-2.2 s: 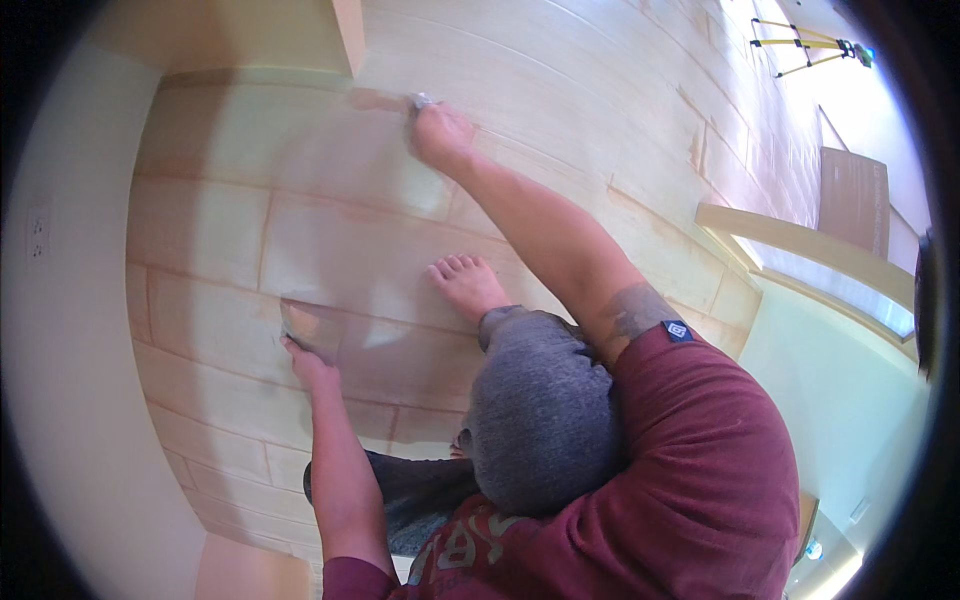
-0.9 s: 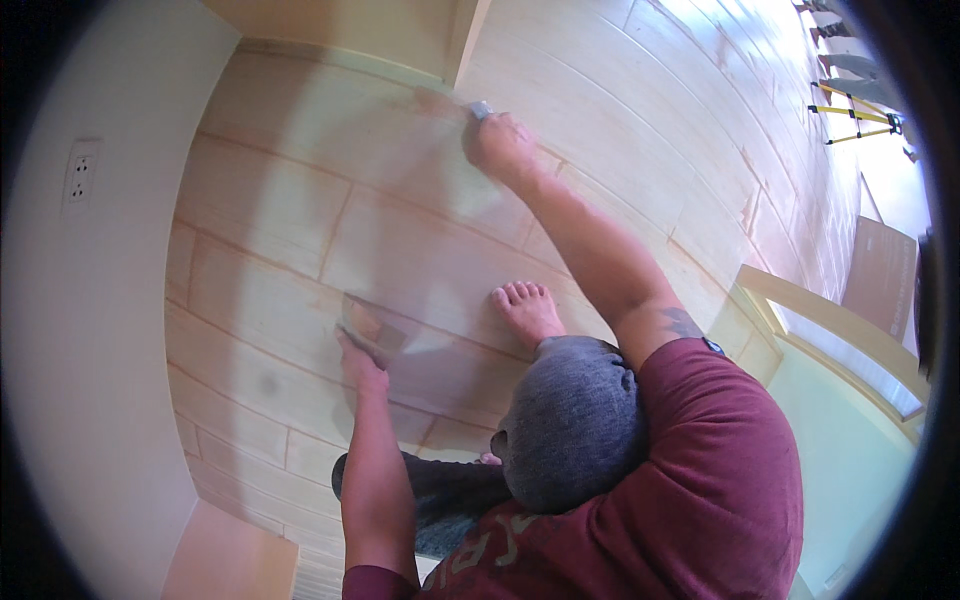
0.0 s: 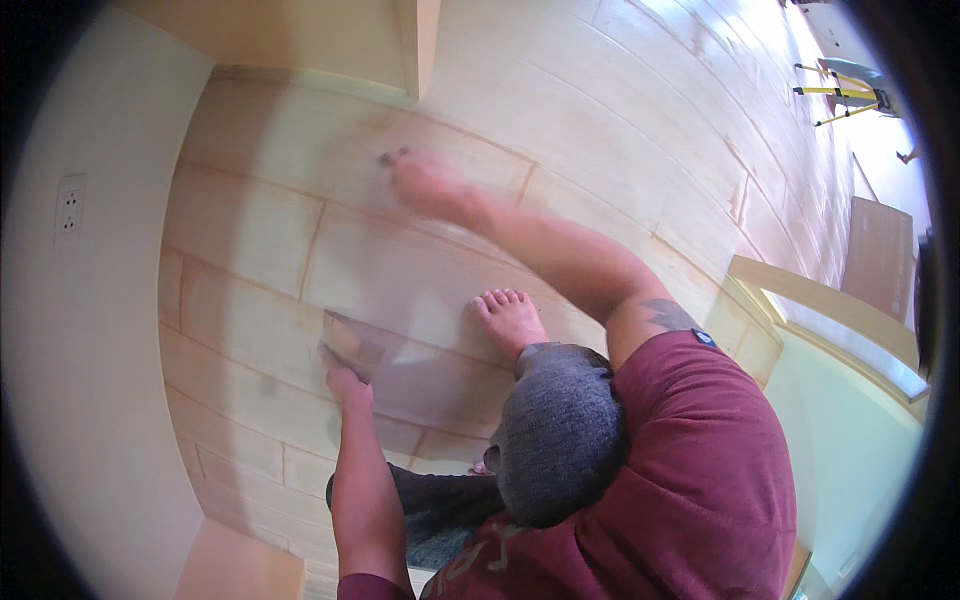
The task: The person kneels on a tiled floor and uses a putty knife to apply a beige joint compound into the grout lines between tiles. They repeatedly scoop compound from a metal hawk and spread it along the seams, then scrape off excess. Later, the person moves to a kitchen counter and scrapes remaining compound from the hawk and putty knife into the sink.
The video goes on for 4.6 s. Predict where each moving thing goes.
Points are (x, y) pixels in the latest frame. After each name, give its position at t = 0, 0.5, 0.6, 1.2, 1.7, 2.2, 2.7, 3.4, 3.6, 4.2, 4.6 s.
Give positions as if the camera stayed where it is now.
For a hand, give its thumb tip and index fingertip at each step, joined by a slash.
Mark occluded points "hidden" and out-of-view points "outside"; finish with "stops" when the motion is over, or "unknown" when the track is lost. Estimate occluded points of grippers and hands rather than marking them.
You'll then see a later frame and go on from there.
metal hawk plate with beige compound: (355, 342) (354, 342) (354, 343) (346, 337) (400, 374) (519, 513) (649, 410) (631, 402) (604, 418) (577, 420) (586, 416)
small putty knife with black grip: (391, 159) (400, 148) (407, 123) (567, 183) (713, 407) (742, 462) (768, 243) (596, 227) (520, 198) (436, 182) (428, 154)
left hand: (319, 348)/(339, 345) (318, 346)/(341, 343) (319, 346)/(342, 343) (314, 343)/(336, 337) (347, 348)/(381, 318) (470, 500)/(504, 441) (646, 398)/(624, 373) (593, 382)/(610, 382) (560, 392)/(583, 402) (515, 396)/(545, 410) (532, 396)/(558, 412)
right hand: (403, 180)/(395, 173) (419, 157)/(420, 146) (425, 131)/(421, 122) (569, 190)/(559, 187) (718, 403)/(708, 411) (748, 462)/(738, 459) (777, 239)/(762, 248) (614, 242)/(601, 232) (537, 212)/(532, 205) (442, 190)/(445, 177) (445, 150)/(431, 157)

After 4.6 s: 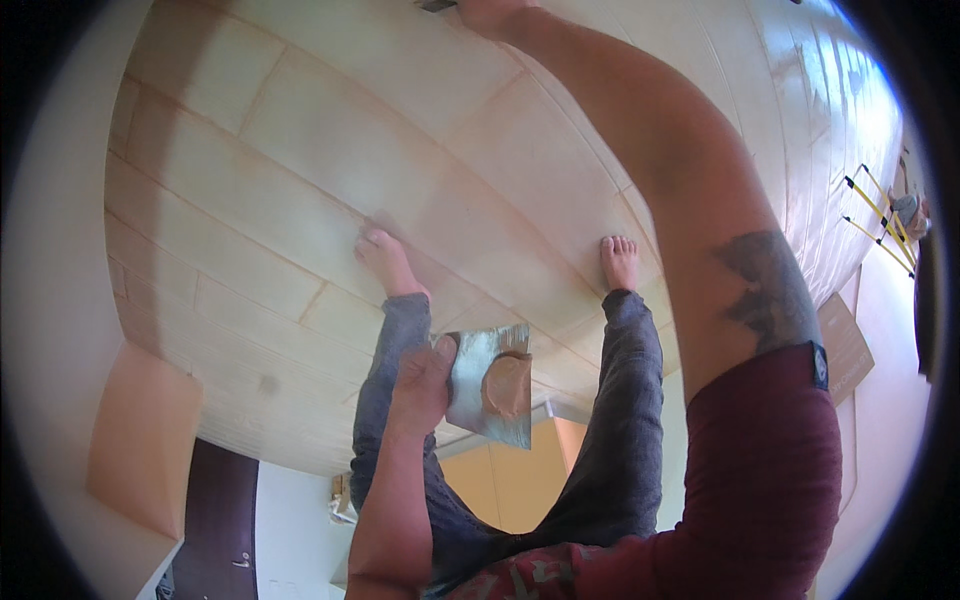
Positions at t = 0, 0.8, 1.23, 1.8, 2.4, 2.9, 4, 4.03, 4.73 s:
metal hawk plate with beige compound: (487, 382) (511, 384) (504, 386) (516, 379) (525, 383) stops
small putty knife with black grip: (437, 4) (600, 182) (522, 84) (547, 150) (592, 148) (534, 66) (582, 204) (581, 206) (545, 88)
left hand: (437, 337)/(460, 362) (479, 324)/(495, 346) (467, 331)/(487, 362) (482, 328)/(500, 356) (498, 330)/(511, 354) (492, 335)/(506, 356) (516, 344)/(511, 364) stops
right hand: (460, 7)/(439, 9) (605, 202)/(602, 179) (529, 117)/(533, 96) (559, 173)/(561, 148) (579, 154)/(581, 158) (512, 80)/(516, 82) (593, 220)/(601, 192) (593, 222)/(601, 196) (532, 119)/(532, 116)

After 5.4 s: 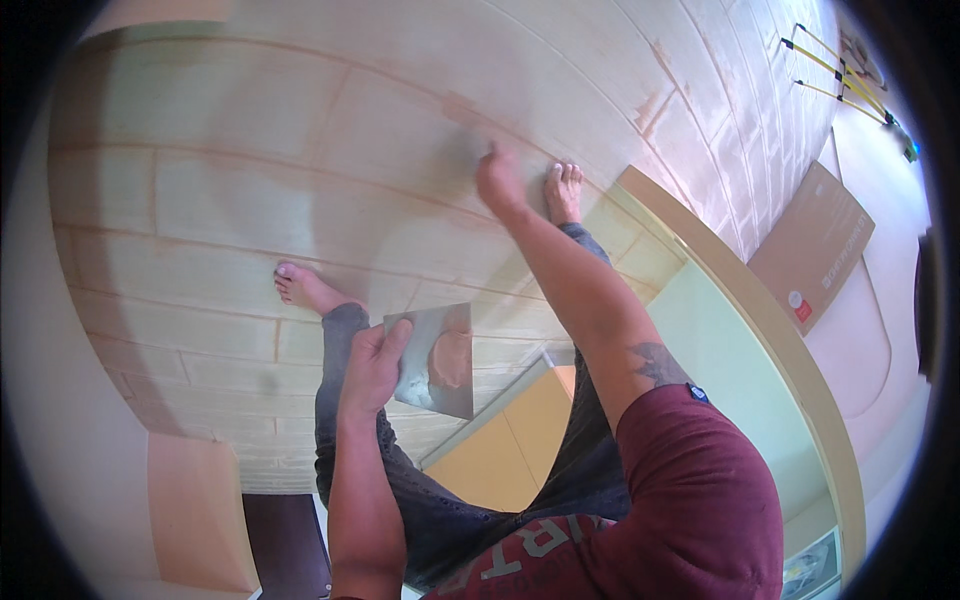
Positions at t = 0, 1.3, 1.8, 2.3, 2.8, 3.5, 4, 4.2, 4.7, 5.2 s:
metal hawk plate with beige compound: (434, 358) (405, 279) (428, 159) (504, 296) (516, 297) (512, 307) (498, 312) (494, 316) (501, 314) (508, 311)
small putty knife with black grip: (489, 144) (532, 224) (563, 185) (547, 114) (567, 89) (554, 50) (520, 141) (565, 68) (578, 85) (580, 116)
left hand: (403, 321)/(420, 333) (355, 274)/(370, 258) (379, 169)/(375, 155) (469, 276)/(478, 275) (487, 276)/(494, 274) (486, 283)/(495, 283) (472, 287)/(481, 290) (467, 288)/(474, 295) (474, 287)/(480, 288) (487, 284)/(493, 288)
right hand: (483, 158)/(484, 146) (560, 242)/(529, 217) (588, 198)/(552, 180) (565, 127)/(531, 116) (583, 99)/(549, 86) (571, 74)/(557, 51) (525, 150)/(519, 130) (570, 93)/(567, 73) (588, 106)/(586, 83) (594, 134)/(592, 113)

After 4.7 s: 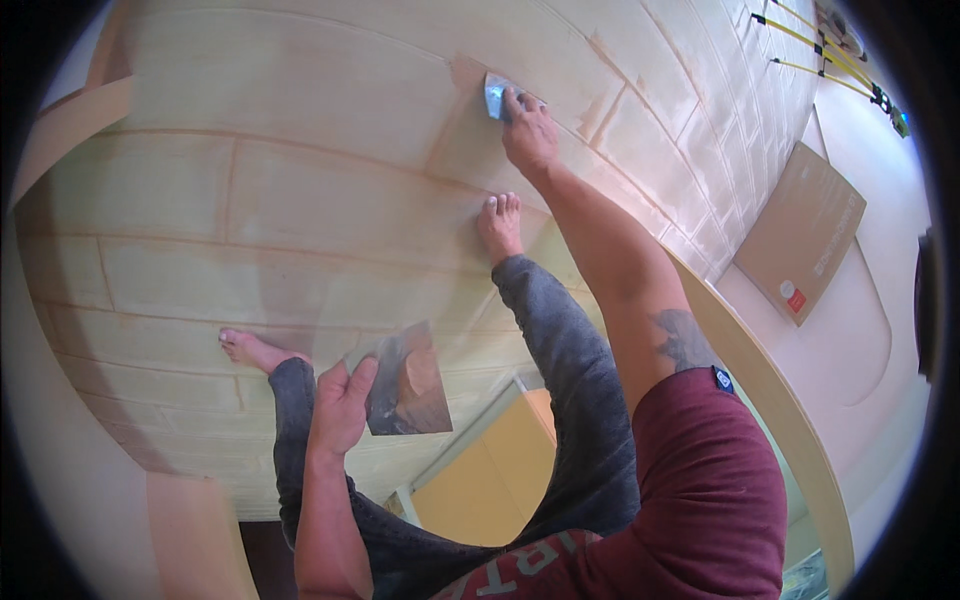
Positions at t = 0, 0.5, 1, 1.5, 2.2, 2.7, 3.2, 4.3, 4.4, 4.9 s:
metal hawk plate with beige compound: (405, 382) (413, 378) (417, 382) (415, 380) (422, 384) (417, 385) (418, 382) (386, 401) stops
small putty knife with black grip: (501, 97) (511, 132) (464, 61) (538, 125) (548, 118) (571, 140) (584, 143) (409, 97) (405, 91) (464, 88)
left hand: (371, 359)/(385, 355) (385, 354)/(398, 354) (390, 359)/(402, 358) (386, 359)/(397, 355) (393, 363)/(404, 357) (389, 363)/(399, 355) (389, 361)/(398, 352) (363, 379)/(377, 376) stops
right hand: (514, 120)/(511, 94) (528, 150)/(524, 126) (464, 82)/(468, 81) (545, 141)/(546, 115) (539, 129)/(542, 121) (572, 160)/(574, 132) (563, 157)/(564, 150) (431, 108)/(423, 83) (425, 106)/(419, 78) (444, 105)/(448, 101)

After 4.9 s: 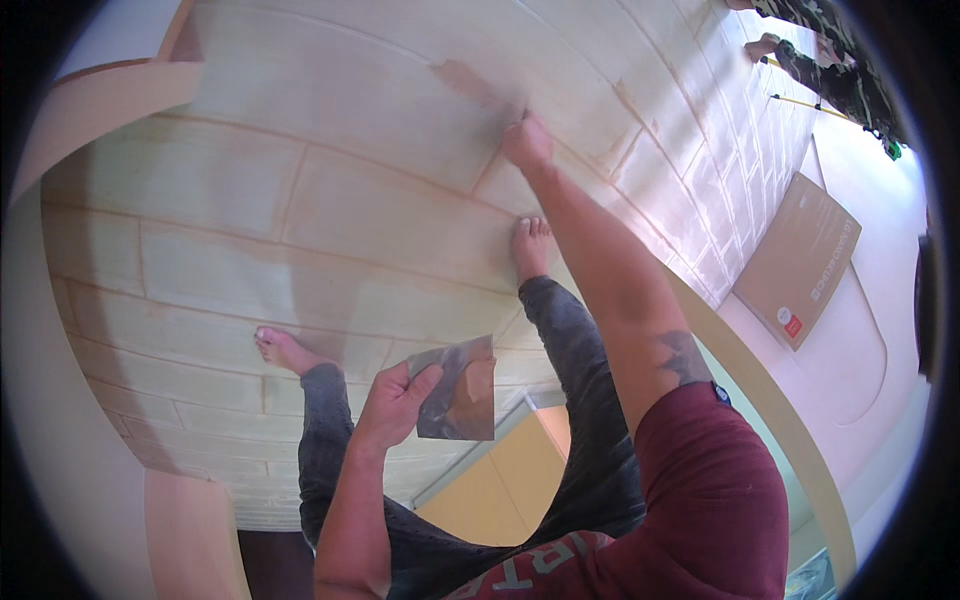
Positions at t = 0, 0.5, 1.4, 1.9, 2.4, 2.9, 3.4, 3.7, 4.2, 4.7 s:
metal hawk plate with beige compound: (454, 390) (442, 391) (162, 188) (143, 201) (108, 211) (87, 213) (75, 152) (81, 168) (79, 189) (79, 185)
small putty knife with black grip: (519, 117) (352, 53) (328, 282) (432, 19) (395, 8) outside outside outside outside outside
left hand: (437, 370)/(449, 363) (419, 369)/(428, 370) (94, 190)/(129, 157) (102, 197)/(124, 180) (63, 224)/(81, 204) (42, 216)/(64, 202) unknown
right hand: (501, 130)/(502, 127) (356, 75)/(362, 78) (403, 285)/(312, 258) (449, 41)/(441, 23) (419, 18)/(410, 1) outside outside outside outside outside

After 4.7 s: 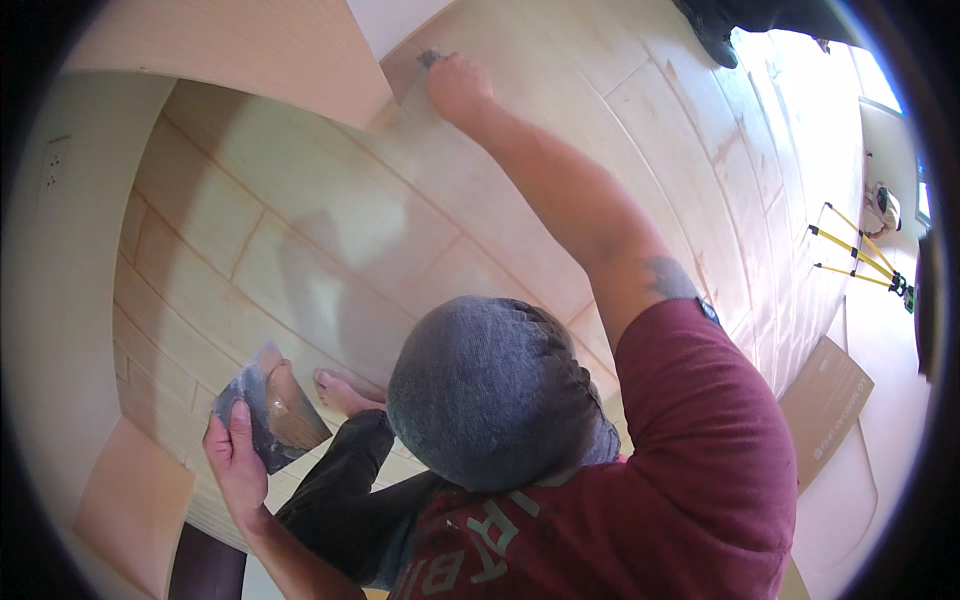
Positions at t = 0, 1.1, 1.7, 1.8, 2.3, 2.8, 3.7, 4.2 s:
metal hawk plate with beige compound: (273, 408) (272, 411) (275, 420) (273, 419) (274, 418) (274, 422) (438, 185) (537, 266)
small putty knife with black grip: (430, 60) (504, 117) (399, 49) (399, 50) (454, 82) (399, 56) (581, 239) (621, 290)
left hand: (236, 403)/(250, 392) (240, 407)/(252, 393) (243, 414)/(256, 403) (243, 414)/(256, 404) (242, 414)/(256, 402) (246, 416)/(260, 408) (402, 212)/(419, 170) (508, 268)/(534, 257)
right hand: (433, 90)/(439, 86) (521, 112)/(498, 110) (426, 46)/(398, 42) (427, 48)/(399, 42) (481, 75)/(457, 75) (430, 55)/(416, 57) (600, 236)/(584, 224) (645, 288)/(633, 270)

